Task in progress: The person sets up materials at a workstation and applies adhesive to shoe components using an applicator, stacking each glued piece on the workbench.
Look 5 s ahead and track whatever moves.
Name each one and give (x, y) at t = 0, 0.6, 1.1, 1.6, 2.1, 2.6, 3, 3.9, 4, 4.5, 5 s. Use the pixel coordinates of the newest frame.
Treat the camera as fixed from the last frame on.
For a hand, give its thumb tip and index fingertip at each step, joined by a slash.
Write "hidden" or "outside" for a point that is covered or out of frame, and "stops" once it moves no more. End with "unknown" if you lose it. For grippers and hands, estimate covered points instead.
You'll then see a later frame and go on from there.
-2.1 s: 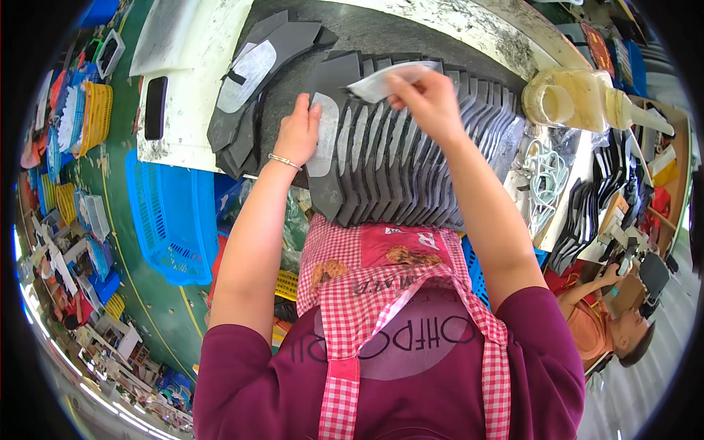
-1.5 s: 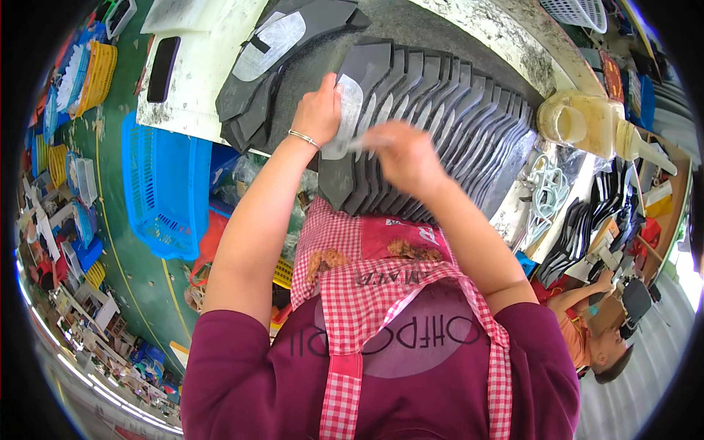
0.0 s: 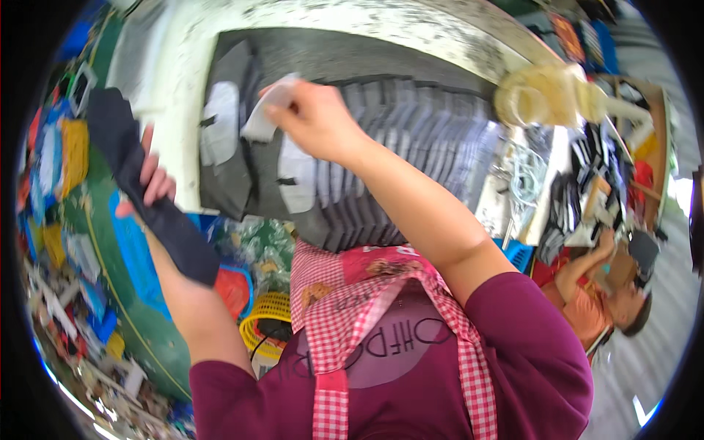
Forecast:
white glue applicator brush: (269, 108) (535, 117) (344, 113) (299, 196) (291, 152) (311, 179) (261, 153) (531, 115) (530, 114) (434, 108) (297, 107)
black shoe piece with white patch: (145, 187) (236, 175) (285, 169) (285, 168) (283, 172) (282, 172) (282, 172) (282, 172) (282, 172) (282, 172) hidden
black shoe piece with white patch: (223, 121) (223, 121) (223, 121) (223, 121) (223, 121) (223, 121) (198, 121) (227, 188) (227, 186) (249, 188) (273, 172)
left hand: (116, 198)/(144, 142) (220, 148)/(220, 145) (276, 138)/(269, 133) (275, 137)/(270, 132) (272, 144)/(278, 133) (254, 128)/(250, 110) (216, 113)/(204, 101) (207, 154)/(222, 146) (209, 161)/(219, 151) (230, 155)/(229, 142) (267, 140)/(261, 135)
right hand: (273, 110)/(272, 101) (530, 114)/(526, 114) (353, 107)/(349, 107) (317, 188)/(308, 190) (307, 145)/(312, 147) (335, 171)/(334, 169) (263, 150)/(247, 118) (530, 114)/(530, 117) (525, 111)/(525, 115) (451, 105)/(444, 101) (309, 99)/(304, 93)

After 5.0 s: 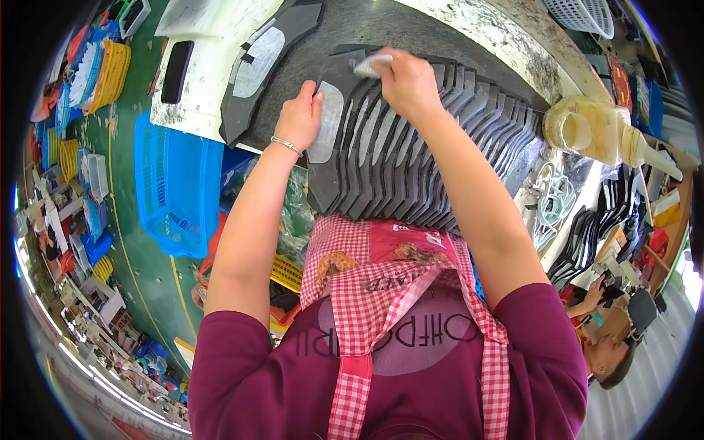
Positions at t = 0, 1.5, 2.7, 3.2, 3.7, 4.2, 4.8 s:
white glue applicator brush: (372, 65) (589, 155) (583, 149) stops
long row of stacked black shoe pieces: (424, 141) (440, 148) (499, 65) (512, 17) (503, 10) stops
bunch of black shoe pieces: (621, 198) (621, 198) (621, 198) (621, 198) (621, 198) (613, 193) (654, 249)
black shoe piece with white patch: (327, 123) (316, 122) hidden outside stops
left hand: (321, 95)/(315, 88) (293, 91)/(314, 96) (270, 57)/(309, 18) outside (457, 104)/(463, 93) (596, 197)/(594, 190) (633, 269)/(647, 228)
right hand: (379, 64)/(375, 57) (569, 149)/(566, 164) (502, 158)/(525, 131) (517, 82)/(517, 82) (610, 227)/(607, 233) (590, 214)/(601, 216) (615, 263)/(626, 260)

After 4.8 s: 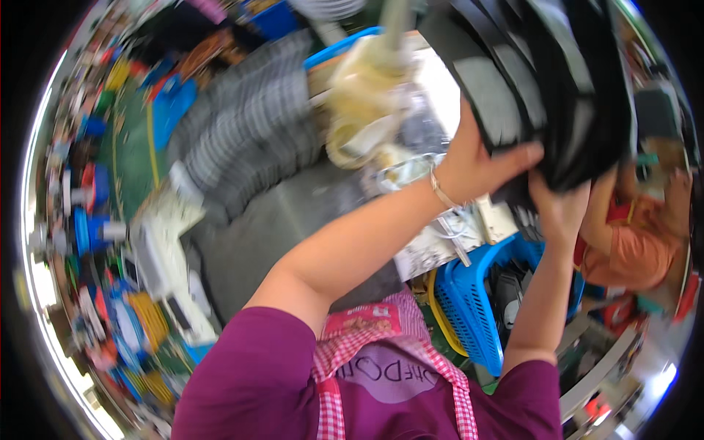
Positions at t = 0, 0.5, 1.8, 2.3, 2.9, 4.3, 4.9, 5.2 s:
white glue applicator brush: (368, 137) hidden (365, 140) (386, 162) (371, 219) (375, 134) (404, 169) (395, 191)
bunch of black shoe pieces: (533, 88) (218, 272) (227, 272) stops
black shoe piece with white patch: hidden hidden (320, 248) (350, 231) (348, 234) (352, 230) (352, 230) hidden
black shoe piece with white patch: hidden hidden (236, 268) (236, 268) (236, 268) (211, 296) (310, 264) (343, 234)
left hand: (536, 157)/(503, 85) (221, 279)/(192, 269) (306, 230)/(294, 227) (339, 210)/(328, 201) (328, 211)/(314, 191) (197, 296)/(203, 265) (293, 242)/(282, 236) (323, 209)/(315, 202)
right hand: (532, 168)/(549, 139) (253, 307)/(283, 265) (374, 133)/(375, 127) (396, 159)/(394, 158) (382, 217)/(377, 217) (383, 130)/(386, 130) (416, 162)/(418, 164) (405, 185)/(403, 184)

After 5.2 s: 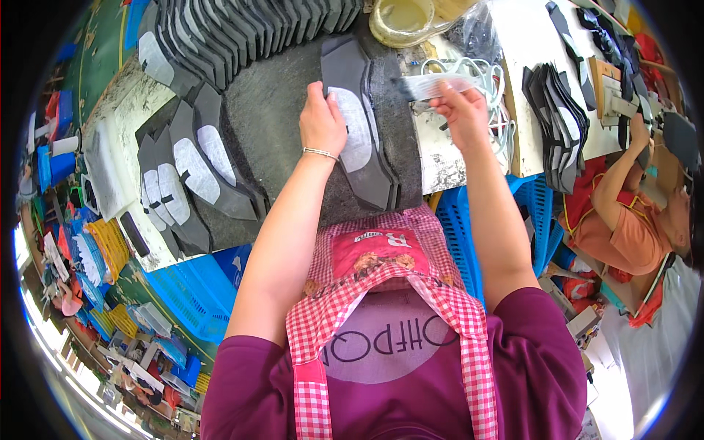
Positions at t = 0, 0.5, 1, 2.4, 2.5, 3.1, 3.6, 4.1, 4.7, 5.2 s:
white glue applicator brush: (438, 86) (387, 106) (398, 122) (430, 16) (429, 39) (392, 168) (359, 126) (235, 155) (427, 16) (368, 80)
black shoe piece with white patch: (197, 170) (197, 170) (197, 170) (312, 158) (346, 134) (347, 136) (345, 134) (342, 125) (342, 125) hidden
black shoe piece with white patch: hidden hidden hidden (221, 158) (221, 158) (221, 158) (221, 158) (209, 172) (301, 167) (338, 142)
left hand: (332, 94)/(321, 85) (334, 98)/(322, 87) (328, 99)/(322, 83) (300, 132)/(293, 124) (332, 110)/(323, 101) (332, 111)/(318, 108) (328, 113)/(325, 103) (227, 161)/(212, 143) (291, 139)/(284, 145) (325, 111)/(315, 115)
right hand: (444, 84)/(439, 83) (398, 103)/(393, 100) (404, 126)/(398, 120) (432, 18)/(433, 24) (434, 39)/(428, 44) (402, 165)/(392, 166) (373, 126)/(368, 122) (231, 146)/(216, 127) (430, 16)/(434, 16) (377, 82)/(376, 77)

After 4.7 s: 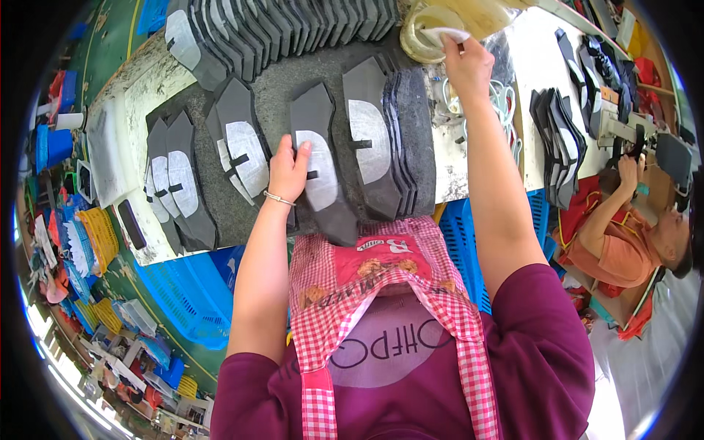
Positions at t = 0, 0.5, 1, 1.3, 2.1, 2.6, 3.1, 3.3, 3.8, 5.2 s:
white glue applicator brush: (445, 35) (386, 90) (409, 171) (378, 122) (297, 106) (447, 36) (376, 80) (375, 81) (394, 176) (365, 120)
black shoe piece with white patch: (319, 168) (360, 146) (358, 144) (353, 146) (364, 154) (364, 154) hidden hidden hidden hidden
black shoe piece with white patch: (249, 157) (249, 157) (249, 157) (249, 157) (197, 230) (297, 172) (346, 150) (345, 149) (346, 149) hidden
black shoe piece with white patch: hidden hidden hidden hidden (242, 170) (242, 170) (242, 170) (242, 170) (242, 170) (334, 156)
left hand: (306, 142)/(297, 148) (342, 117)/(331, 120) (340, 116)/(330, 119) (338, 125)/(338, 120) (161, 246)/(188, 175) (281, 145)/(273, 141) (330, 119)/(321, 117) (329, 121)/(320, 118) (326, 120)/(318, 117) (323, 126)/(313, 126)
right hand: (449, 35)/(452, 35) (395, 93)/(394, 88) (417, 171)/(410, 168) (388, 127)/(385, 124) (297, 109)/(296, 105) (453, 37)/(452, 42) (381, 80)/(386, 78) (381, 83)/(378, 79) (396, 175)/(400, 173) (374, 113)/(377, 115)

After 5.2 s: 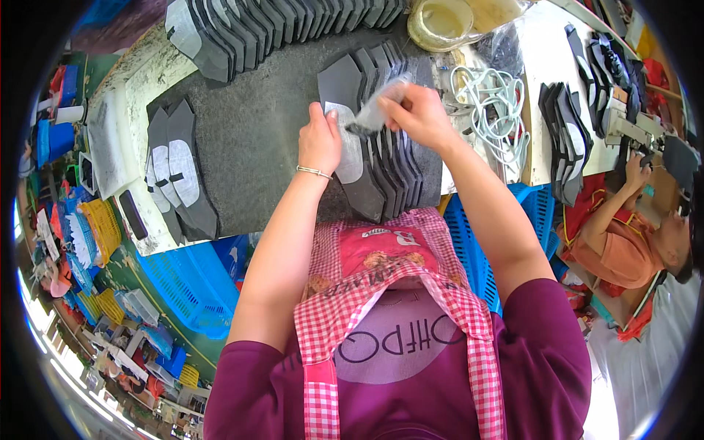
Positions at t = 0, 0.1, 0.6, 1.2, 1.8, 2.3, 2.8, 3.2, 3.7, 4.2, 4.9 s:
white glue applicator brush: (377, 107) (383, 58) (391, 165) (391, 136) (465, 26) (369, 101) (390, 195) (348, 128) (361, 124) (477, 29) (456, 66)
black shoe piece with white patch: (186, 172) (186, 172) (186, 172) (169, 172) (255, 169) (338, 150) stops
black shoe piece with white patch: hidden hidden hidden hidden (178, 176) (178, 176) (178, 176) (178, 176) (197, 172) (225, 164) (305, 170)
left hand: (333, 112)/(322, 111) (337, 110)/(326, 109) (334, 110)/(324, 112) (227, 131)/(205, 123) (239, 140)/(245, 138) (324, 113)/(316, 105) (324, 116)/(317, 114) (327, 120)/(329, 113) (203, 164)/(171, 145) (233, 149)/(222, 143) (277, 145)/(279, 138)
right hand: (387, 100)/(390, 102) (391, 55)/(391, 53) (397, 163)/(390, 164) (388, 142)/(386, 140) (470, 26)/(469, 31) (374, 101)/(377, 101) (398, 193)/(390, 195) (351, 126)/(352, 121) (367, 118)/(365, 119) (480, 31)/(482, 30) (466, 64)/(461, 70)

